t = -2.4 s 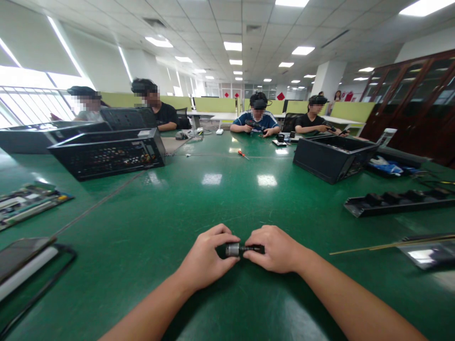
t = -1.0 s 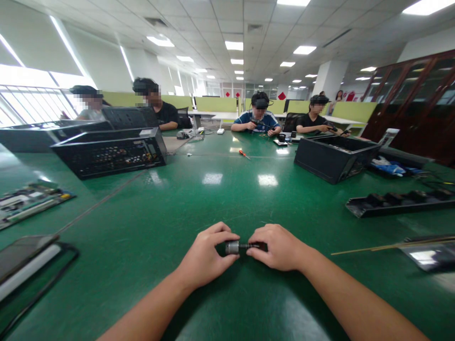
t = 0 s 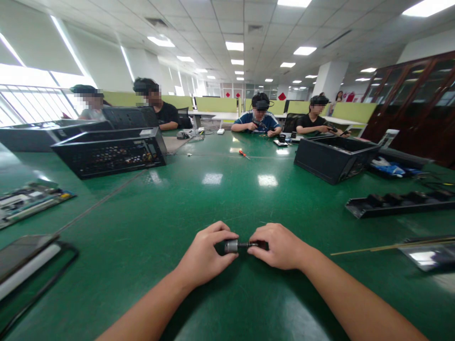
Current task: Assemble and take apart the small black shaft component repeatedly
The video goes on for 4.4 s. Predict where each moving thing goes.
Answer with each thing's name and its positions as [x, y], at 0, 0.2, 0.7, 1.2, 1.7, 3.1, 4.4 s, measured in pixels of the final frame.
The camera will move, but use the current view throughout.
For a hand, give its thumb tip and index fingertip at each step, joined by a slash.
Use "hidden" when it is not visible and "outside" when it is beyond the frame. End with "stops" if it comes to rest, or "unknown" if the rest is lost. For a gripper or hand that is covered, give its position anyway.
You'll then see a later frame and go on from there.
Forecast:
right hand: [250, 251]/[250, 249] [250, 251]/[250, 249] [250, 250]/[251, 249] [251, 249]/[251, 247] [252, 248]/[252, 246] [254, 246]/[254, 244] [267, 253]/[268, 254]

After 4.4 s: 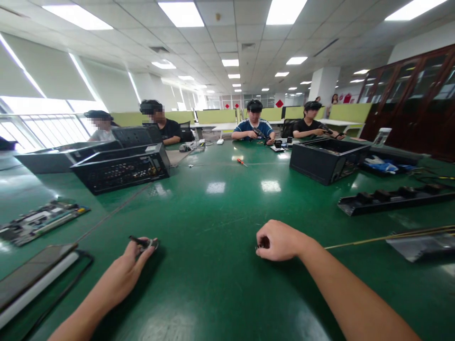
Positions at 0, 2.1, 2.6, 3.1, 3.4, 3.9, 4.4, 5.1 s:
black shaft with silver cylinder: hidden hidden [140, 255] [218, 235] [230, 241] [233, 247] stops
small black sleeve: [260, 246] hidden hidden hidden [256, 238] [250, 247] stops
right hand: [260, 253]/[261, 253] [263, 284]/[245, 267] [262, 285]/[245, 266] [248, 264]/[240, 230] [244, 253]/[243, 234] [243, 254]/[242, 251] [243, 252]/[243, 252] [244, 254]/[245, 255]

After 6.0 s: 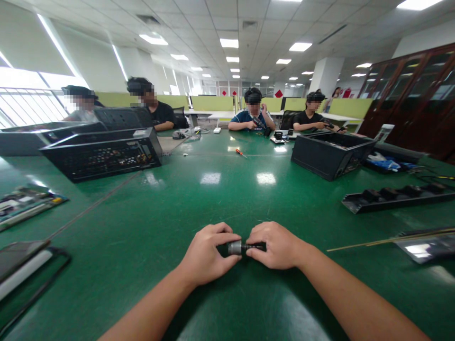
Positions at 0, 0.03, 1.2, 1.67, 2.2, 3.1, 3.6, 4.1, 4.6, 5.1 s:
small black sleeve: [257, 246] [257, 246] [258, 245] [258, 243] [259, 243] [262, 241] [262, 241] [264, 240] stops
left hand: [236, 254]/[242, 244] [236, 254]/[242, 244] [236, 253]/[241, 240] [235, 252]/[241, 241] [234, 251]/[240, 240] [234, 249]/[239, 239] [233, 249]/[239, 238] [233, 249]/[239, 237] stops
right hand: [247, 253]/[247, 253] [247, 253]/[247, 253] [249, 251]/[249, 250] [250, 250]/[249, 250] [251, 250]/[250, 250] [252, 248]/[251, 247] [253, 247]/[251, 246] [254, 246]/[252, 246] stops

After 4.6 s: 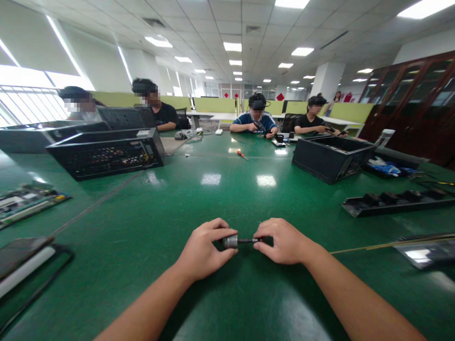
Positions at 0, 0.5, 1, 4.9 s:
right hand: [255, 246]/[253, 245] [257, 246]/[254, 244] [258, 245]/[255, 243] [266, 285]/[242, 258]

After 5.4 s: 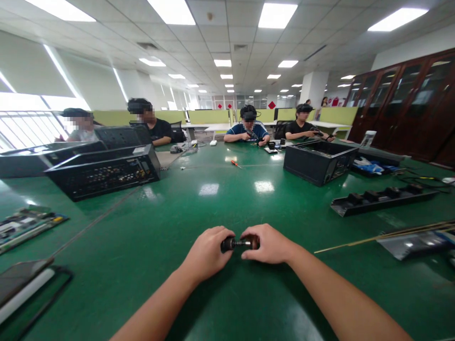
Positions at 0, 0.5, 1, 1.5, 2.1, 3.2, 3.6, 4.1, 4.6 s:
right hand: [243, 259]/[241, 243] [241, 257]/[239, 253] [239, 256]/[239, 254] [239, 256]/[243, 256] stops

